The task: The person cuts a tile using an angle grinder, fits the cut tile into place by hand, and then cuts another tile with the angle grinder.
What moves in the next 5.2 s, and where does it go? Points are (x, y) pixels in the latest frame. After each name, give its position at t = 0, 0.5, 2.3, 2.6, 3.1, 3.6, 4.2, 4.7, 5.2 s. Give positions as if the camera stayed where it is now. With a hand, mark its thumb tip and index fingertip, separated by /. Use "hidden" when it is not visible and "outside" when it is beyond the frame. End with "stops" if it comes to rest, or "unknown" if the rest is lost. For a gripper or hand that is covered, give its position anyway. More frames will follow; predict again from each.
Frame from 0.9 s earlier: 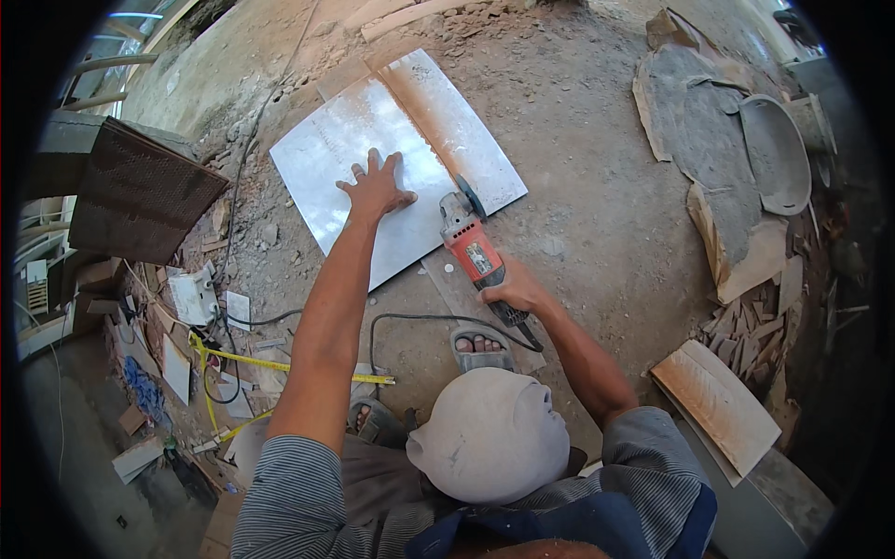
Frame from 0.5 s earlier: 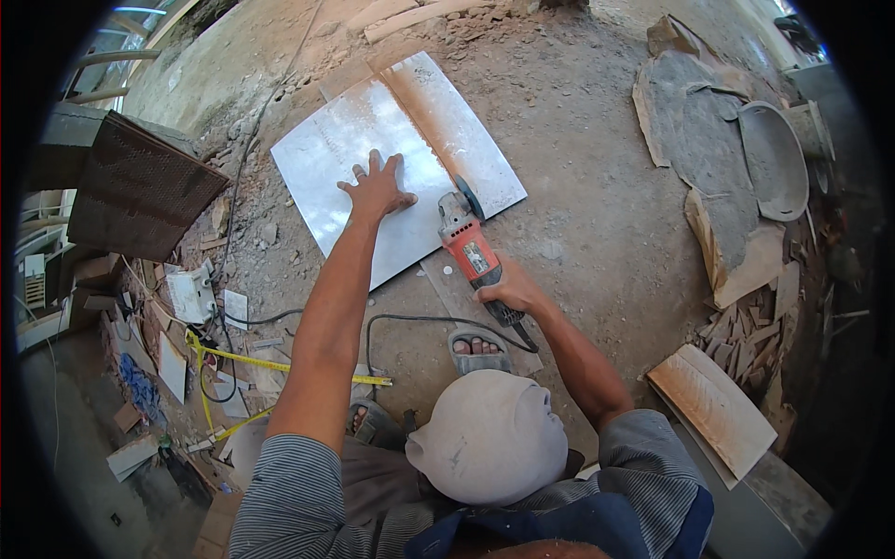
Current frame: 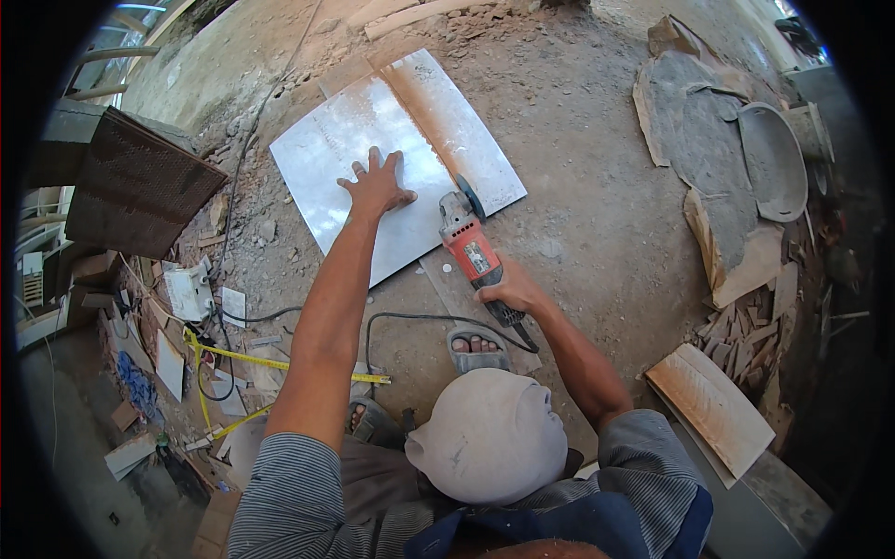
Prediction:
red angle grinder: (473, 252) (476, 255) (474, 254) (476, 257) (480, 266) (548, 211) (542, 220) (605, 194) (600, 196)
right hand: (479, 297)/(483, 266) (482, 301)/(484, 268) (481, 299)/(483, 266) (483, 301)/(486, 268) (489, 312)/(491, 278) (543, 260)/(535, 231) (525, 273)/(520, 232) (585, 226)/(614, 207) (583, 221)/(622, 204)

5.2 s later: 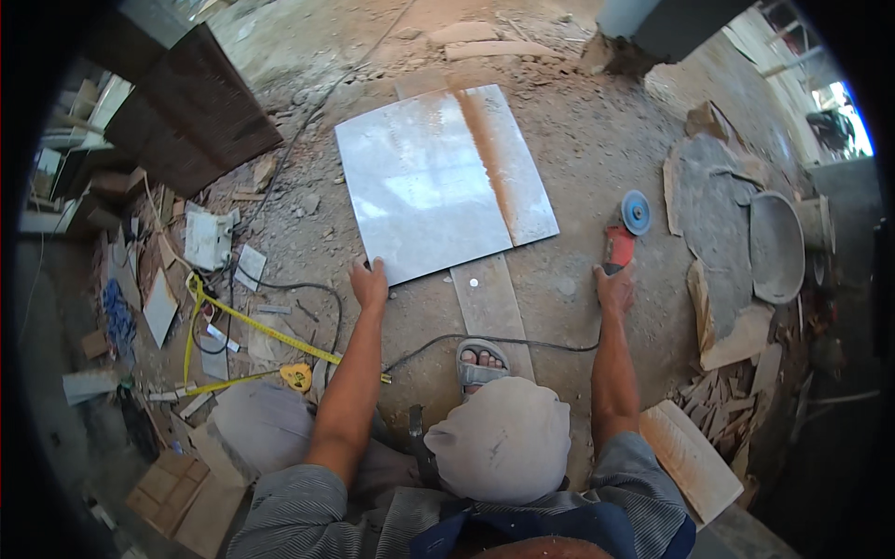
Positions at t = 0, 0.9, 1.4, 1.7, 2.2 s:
large glossy white tile: (422, 184) (421, 184) (418, 183) (419, 161) (436, 173)
left hand: (376, 258)/(364, 256) (392, 246)/(390, 252) (393, 253)/(399, 247) (352, 216)/(360, 210) (326, 222)/(332, 219)
right hand: (599, 269)/(635, 260) (602, 274)/(638, 260) (601, 290)/(633, 275) (617, 358)/(646, 340) (625, 516)/(638, 486)

